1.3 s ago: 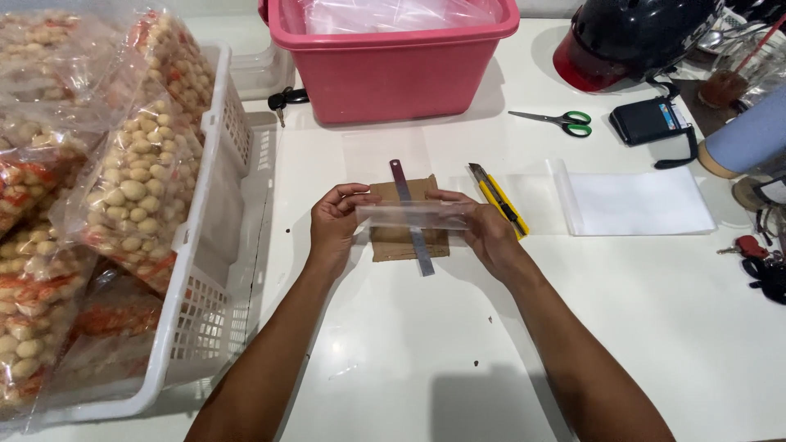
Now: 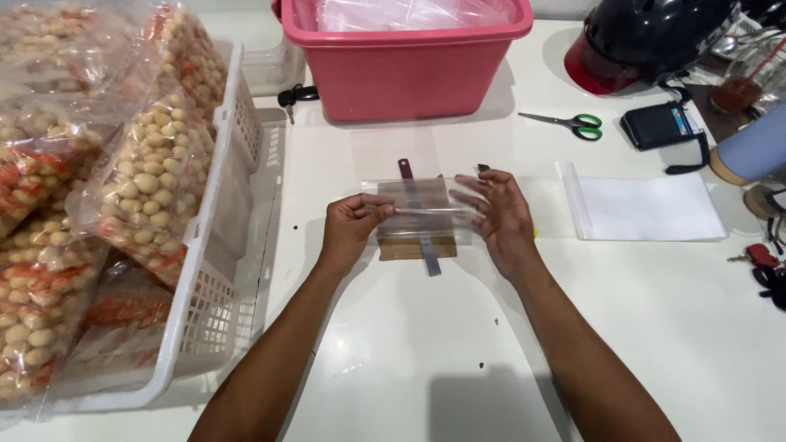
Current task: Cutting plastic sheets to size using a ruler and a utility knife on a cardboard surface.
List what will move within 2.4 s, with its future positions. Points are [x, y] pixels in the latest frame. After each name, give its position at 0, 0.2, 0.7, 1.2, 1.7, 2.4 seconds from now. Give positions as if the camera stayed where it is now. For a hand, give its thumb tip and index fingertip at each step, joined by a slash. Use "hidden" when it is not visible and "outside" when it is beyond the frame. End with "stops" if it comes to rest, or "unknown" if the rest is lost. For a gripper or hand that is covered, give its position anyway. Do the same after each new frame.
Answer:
clear plastic sheet: [420, 209] [419, 220] [422, 222] [419, 221] [418, 214] [425, 253]
left hand: [395, 210]/[394, 201] [397, 209]/[395, 202] [405, 223]/[399, 208] [406, 220]/[399, 208] [389, 197]/[392, 192] [417, 234]/[426, 232]
right hand: [483, 192]/[477, 176] [447, 215]/[454, 186] [440, 221]/[452, 193] [433, 226]/[447, 191] [454, 216]/[465, 193] [427, 236]/[428, 224]

